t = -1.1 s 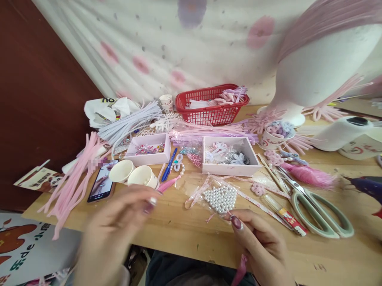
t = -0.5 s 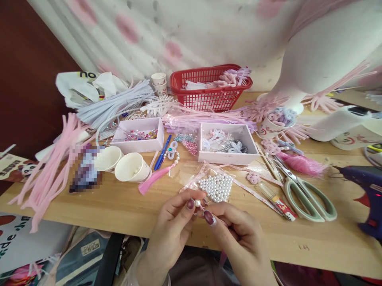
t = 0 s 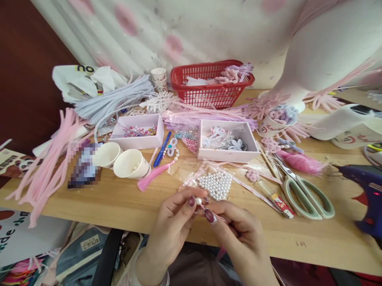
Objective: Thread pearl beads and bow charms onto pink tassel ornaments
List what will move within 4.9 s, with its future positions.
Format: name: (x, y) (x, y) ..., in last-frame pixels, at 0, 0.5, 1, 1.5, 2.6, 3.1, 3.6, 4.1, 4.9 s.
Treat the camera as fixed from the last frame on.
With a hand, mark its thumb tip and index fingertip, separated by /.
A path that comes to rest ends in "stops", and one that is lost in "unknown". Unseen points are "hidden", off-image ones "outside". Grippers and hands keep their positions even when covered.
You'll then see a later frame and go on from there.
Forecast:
pink tassel with cord: (221, 253) (220, 257) (222, 258) (227, 260) (217, 264) (232, 254) (240, 241) (243, 248) (242, 252)
white pearl bead: (199, 201) (201, 206) (203, 211) (210, 217) (218, 246) (234, 237) (240, 230) stops
left hand: (200, 200)/(202, 193) (203, 204)/(204, 201) (202, 208)/(202, 200) (211, 219)/(210, 226) (208, 206)/(211, 213) (156, 146)/(171, 134) (201, 105)/(203, 112) (178, 133)/(184, 138) unknown
right hand: (204, 209)/(194, 219) (208, 213)/(199, 221) (211, 217)/(198, 223) (213, 216)/(201, 229) (218, 207)/(211, 218) (226, 196)/(219, 205) (242, 188)/(230, 194) (240, 187)/(230, 194) (236, 188)/(228, 196)

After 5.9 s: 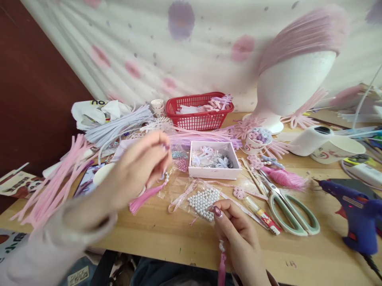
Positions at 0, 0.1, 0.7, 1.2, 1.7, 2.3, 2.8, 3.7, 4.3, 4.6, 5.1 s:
pink tassel with cord: (222, 269) (223, 271) (205, 264) (205, 257) (205, 259) (205, 260) (206, 266) (207, 269) stops
white pearl bead: (221, 245) (220, 245) (212, 245) (206, 245) (206, 247) hidden hidden hidden hidden hidden hidden
left hand: (171, 150)/(170, 163) (175, 178)/(171, 209) (190, 207)/(194, 208) (194, 210)/(198, 210) (191, 216)/(199, 215) (193, 214)/(197, 210) (191, 208)/(196, 208) (192, 211)/(193, 215) (191, 213)/(193, 214) (190, 214)/(194, 216) (188, 210)/(190, 216)
right hand: (218, 207)/(211, 214) (214, 209)/(207, 218) (195, 216)/(193, 230) (198, 217)/(196, 230) (198, 220)/(197, 234) (197, 221)/(191, 225) (197, 220)/(189, 222) (198, 220)/(192, 226) (198, 222)/(193, 227) (197, 221)/(191, 226) (196, 221)/(189, 225)

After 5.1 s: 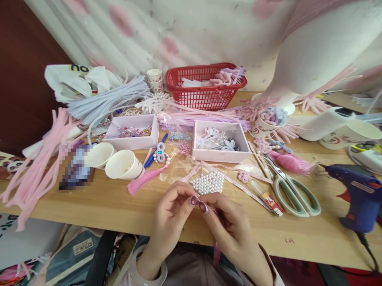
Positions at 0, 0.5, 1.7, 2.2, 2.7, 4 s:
pink tassel with cord: (216, 254) (216, 254) hidden hidden hidden (261, 180)
right hand: (202, 205)/(195, 208) (202, 207)/(195, 211) (198, 203)/(190, 208) (216, 208)/(203, 215) (228, 203)/(215, 208) (260, 175)/(246, 168)

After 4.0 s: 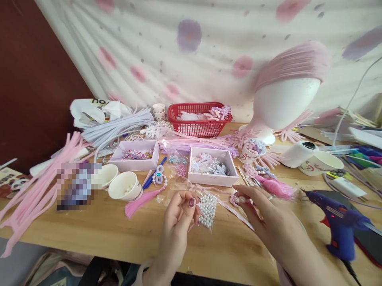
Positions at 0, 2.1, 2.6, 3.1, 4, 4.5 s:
pink tassel with cord: (246, 203) (270, 243) (261, 240) (240, 235) (237, 231) hidden
white pearl bead: hidden hidden hidden (165, 230) (224, 217) (195, 210)
left hand: (194, 198)/(195, 206) (149, 148)/(143, 154) (139, 140)/(144, 145) (162, 228)/(156, 224) (222, 213)/(216, 207) (193, 201)/(199, 209)
right hand: (245, 198)/(233, 191) (220, 225)/(213, 225) (207, 239)/(198, 240) (242, 215)/(241, 215) (257, 186)/(263, 191) (202, 219)/(199, 223)

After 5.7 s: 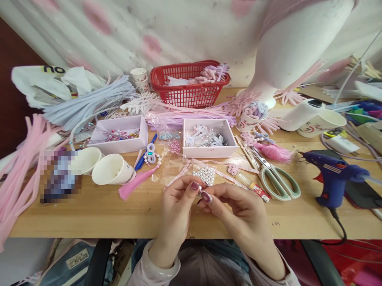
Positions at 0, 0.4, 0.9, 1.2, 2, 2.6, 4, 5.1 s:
left hand: (199, 181)/(201, 185) (199, 180)/(201, 186) (198, 180)/(199, 185) (198, 180)/(198, 184) (200, 186)/(200, 189) (207, 190)/(204, 195) (194, 186)/(198, 193) (193, 187)/(189, 207)

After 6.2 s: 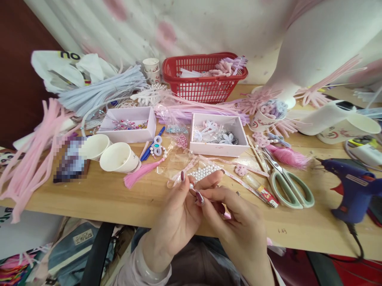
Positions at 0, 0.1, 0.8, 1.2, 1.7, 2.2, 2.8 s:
white pearl bead: (192, 187) (192, 186) (193, 188) (195, 189) (196, 188) (197, 196) (199, 207)
left hand: (191, 173)/(205, 178) (191, 173)/(201, 179) (191, 174)/(202, 180) (194, 175)/(205, 180) (197, 176)/(207, 180) (197, 179)/(196, 190) (210, 210)/(202, 207)
right hand: (204, 197)/(200, 200) (204, 197)/(199, 199) (205, 199)/(200, 201) (205, 198)/(201, 200) (205, 197)/(199, 196) (205, 199)/(199, 196) (206, 211)/(199, 212)

